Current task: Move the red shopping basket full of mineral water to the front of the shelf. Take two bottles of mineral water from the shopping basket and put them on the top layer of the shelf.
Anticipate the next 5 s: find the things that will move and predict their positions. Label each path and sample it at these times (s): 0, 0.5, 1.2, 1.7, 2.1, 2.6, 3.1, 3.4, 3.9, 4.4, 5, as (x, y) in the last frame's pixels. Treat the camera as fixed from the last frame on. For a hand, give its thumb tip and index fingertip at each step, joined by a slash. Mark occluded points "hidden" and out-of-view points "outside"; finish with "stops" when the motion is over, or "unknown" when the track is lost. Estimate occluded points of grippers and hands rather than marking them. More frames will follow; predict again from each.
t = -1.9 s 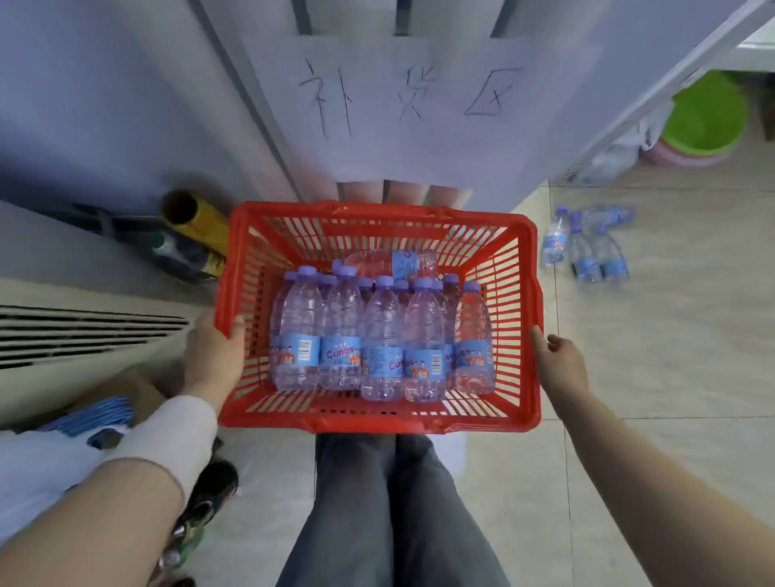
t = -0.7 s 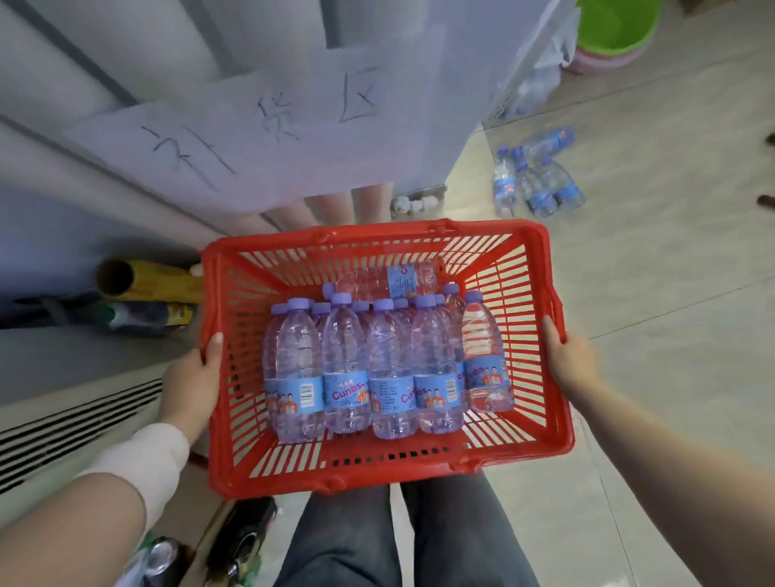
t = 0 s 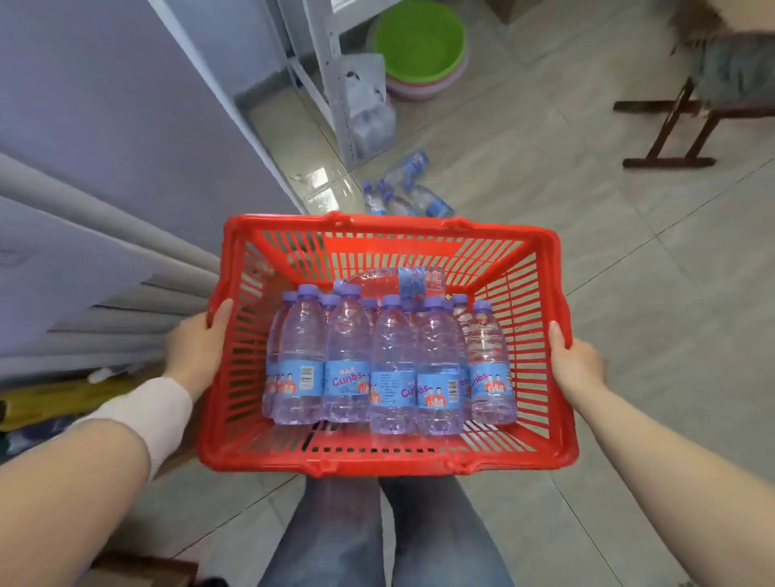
red shopping basket: (390, 345) (562, 223) (637, 92) (608, 54) (563, 74) (509, 103) (505, 99) (506, 88) (501, 105) stops
blue-capped mineral water bottle: (392, 367) (392, 367) (392, 367) (392, 367) (392, 367) (392, 367) (392, 367) (392, 367) (392, 367) (509, 114) (515, 90)
blue-capped mineral water bottle: (438, 368) (438, 368) (438, 368) (438, 368) (438, 368) (438, 368) (438, 368) (438, 368) (438, 368) (526, 104) (538, 82)
left hand: (228, 299)/(233, 325) (438, 139)/(426, 173) (539, 22)/(521, 64) (514, 33)/(509, 67) (486, 73)/(485, 97) (448, 106)/(443, 127) (445, 106)/(443, 128) (456, 109)/(445, 123) (502, 92)/(483, 91) (507, 90)/(493, 95) (519, 78)/(495, 78)
right hand: (555, 321)/(550, 345) (738, 211)/(711, 251) outside outside/(712, 22) (640, 6)/(638, 33) (566, 49)/(571, 68) (564, 47)/(570, 63) (552, 49)/(564, 34) (526, 103)/(530, 102) (524, 111)/(525, 107) (540, 86)/(538, 87)

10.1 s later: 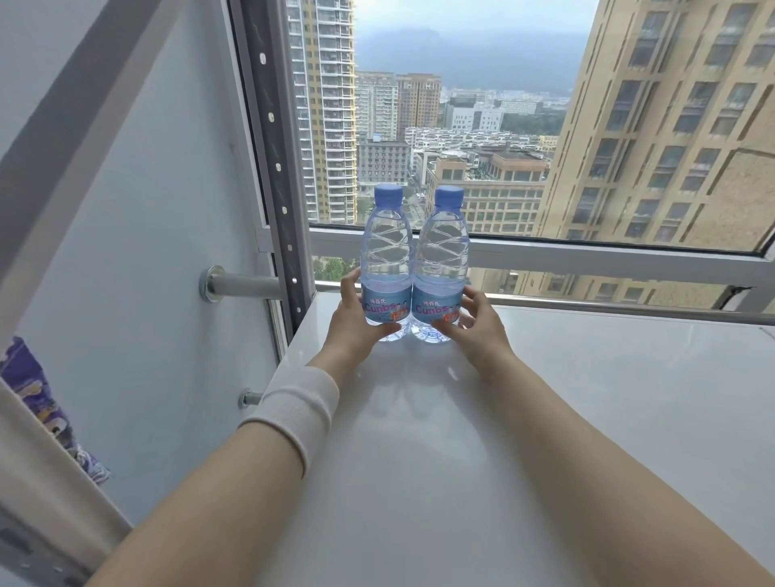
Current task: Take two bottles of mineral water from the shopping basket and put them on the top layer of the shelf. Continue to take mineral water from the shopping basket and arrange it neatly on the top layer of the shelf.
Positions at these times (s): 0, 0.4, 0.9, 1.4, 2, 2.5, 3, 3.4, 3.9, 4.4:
left hand: (401, 326)/(366, 273) (399, 325)/(363, 272) (416, 366)/(377, 308) outside/(597, 577) outside outside outside outside outside outside
right hand: (429, 318)/(454, 286) (430, 321)/(453, 286) (465, 370)/(497, 314) outside outside outside outside outside outside outside

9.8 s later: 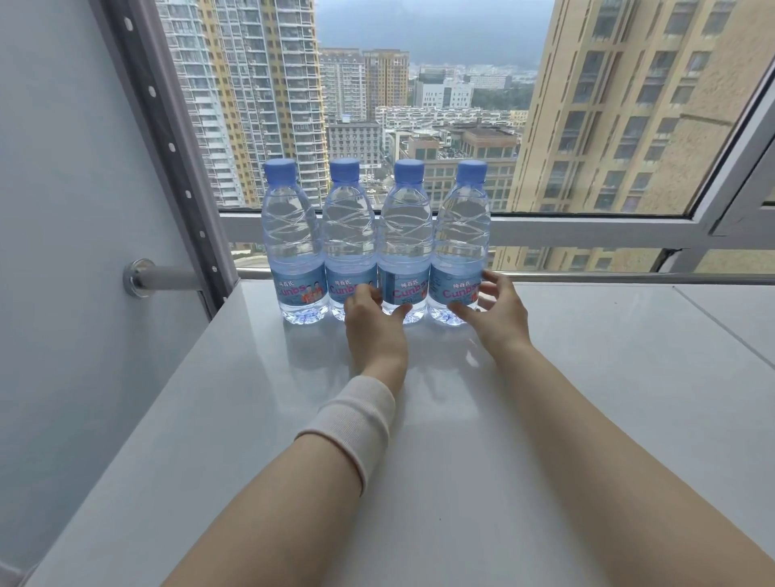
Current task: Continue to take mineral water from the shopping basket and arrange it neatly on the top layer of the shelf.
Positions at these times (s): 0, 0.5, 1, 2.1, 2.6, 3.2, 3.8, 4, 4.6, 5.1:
blue-capped mineral water bottle: (404, 243) (405, 244) (404, 246) (404, 249) (407, 246) (405, 243) (405, 243) (404, 243) (414, 265) (414, 265)
left hand: (405, 303)/(382, 295) (405, 306)/(381, 296) (410, 339)/(386, 309) (436, 180)/(421, 143) (423, 174)/(421, 155) (417, 173)/(422, 155) (416, 171)/(423, 153) (414, 167)/(422, 150) (438, 243)/(432, 186) outside/(528, 495)
right hand: (447, 300)/(477, 271) (445, 300)/(476, 272) (456, 343)/(500, 296) (462, 277)/(510, 239) (448, 272)/(486, 237) (446, 272)/(481, 237) (450, 274)/(480, 239) (451, 273)/(480, 237) (481, 313)/(515, 271) outside/(647, 528)

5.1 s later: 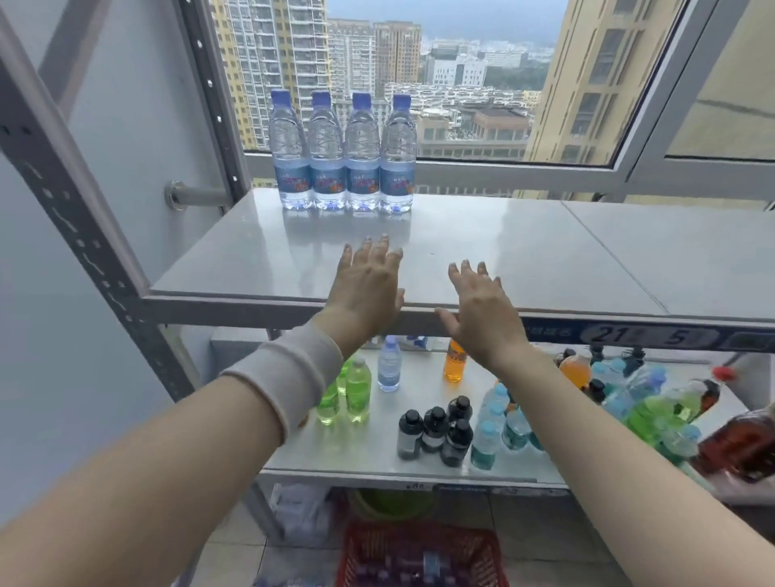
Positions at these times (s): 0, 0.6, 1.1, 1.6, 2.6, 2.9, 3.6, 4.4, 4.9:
blue-capped mineral water bottle: hidden outside outside outside outside outside outside (362, 327) (306, 207)
blue-capped mineral water bottle: hidden outside outside outside outside outside outside (436, 332) (361, 207)
left hand: (401, 287)/(397, 244) (413, 530)/(406, 484) outside outside outside/(413, 585) outside (480, 574)/(465, 548) (382, 265)/(371, 248) (310, 154)/(305, 142)
right hand: (436, 307)/(453, 261) (470, 562)/(485, 508) outside outside outside outside outside/(528, 539) (430, 316)/(432, 261) (351, 193)/(362, 160)

